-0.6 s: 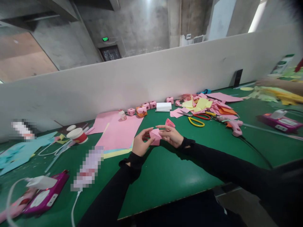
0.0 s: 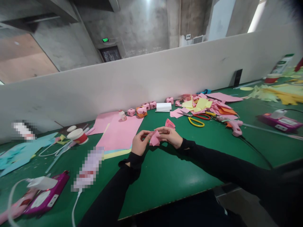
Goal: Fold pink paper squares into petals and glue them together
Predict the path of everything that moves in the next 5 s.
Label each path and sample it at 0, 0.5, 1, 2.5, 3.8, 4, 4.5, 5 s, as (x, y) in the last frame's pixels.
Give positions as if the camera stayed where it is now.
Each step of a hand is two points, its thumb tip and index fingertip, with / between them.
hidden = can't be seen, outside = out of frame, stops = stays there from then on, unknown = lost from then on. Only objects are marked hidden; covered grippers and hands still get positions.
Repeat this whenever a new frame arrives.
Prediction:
pink folded paper square: (155, 138) (157, 136) (154, 134) (154, 139) (158, 133) (159, 134) (156, 137) (155, 131)
right hand: (157, 136)/(156, 131) (154, 141)/(155, 128) (157, 134)/(156, 127) (153, 146)/(152, 144) (154, 138)/(153, 138) (153, 141)/(153, 140) (152, 145)/(153, 147) (157, 133)/(160, 120)

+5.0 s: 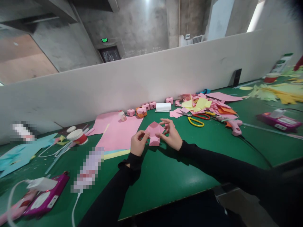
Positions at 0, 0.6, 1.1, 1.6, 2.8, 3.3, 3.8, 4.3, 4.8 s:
left hand: (150, 132)/(149, 135) (155, 135)/(155, 137) (154, 135)/(154, 137) (155, 136)/(155, 139) (153, 133)/(149, 134) (154, 135)/(152, 135) (151, 133)/(149, 134) (150, 131)/(147, 133) (154, 135)/(151, 130)
right hand: (157, 133)/(160, 120) (156, 137)/(154, 131) (156, 137)/(154, 127) (156, 136)/(154, 129) (158, 132)/(154, 129) (156, 137)/(153, 129) (157, 135)/(154, 129) (158, 133)/(156, 127) (158, 133)/(157, 131)

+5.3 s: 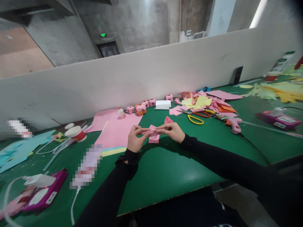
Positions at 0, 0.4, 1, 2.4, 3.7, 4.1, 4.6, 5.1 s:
right hand: (158, 131)/(155, 130) (156, 134)/(154, 131) (157, 132)/(155, 129) (157, 131)/(155, 126) (158, 133)/(154, 131) (157, 136)/(155, 135) (157, 134)/(154, 133) (156, 133)/(158, 136)

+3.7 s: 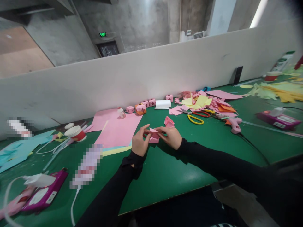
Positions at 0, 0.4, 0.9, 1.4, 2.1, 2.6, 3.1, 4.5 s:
right hand: (158, 133)/(154, 131) (156, 136)/(154, 135) (156, 134)/(154, 133) (156, 133)/(158, 136) (157, 125)/(157, 132) (154, 134)/(154, 136) (154, 137)/(156, 138) (155, 135)/(154, 134)

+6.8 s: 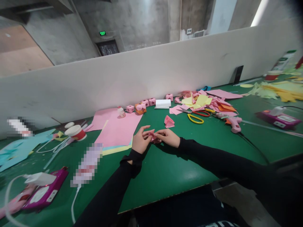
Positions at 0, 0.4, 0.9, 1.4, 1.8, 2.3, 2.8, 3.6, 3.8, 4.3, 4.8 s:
right hand: (153, 134)/(151, 139) (153, 133)/(151, 138) (154, 134)/(154, 135) (155, 134)/(155, 134) (158, 131)/(157, 131) (157, 132)/(156, 130) (156, 135)/(158, 138) (157, 132)/(159, 134) (156, 134)/(159, 137) (156, 134)/(156, 133) (156, 133)/(156, 134)

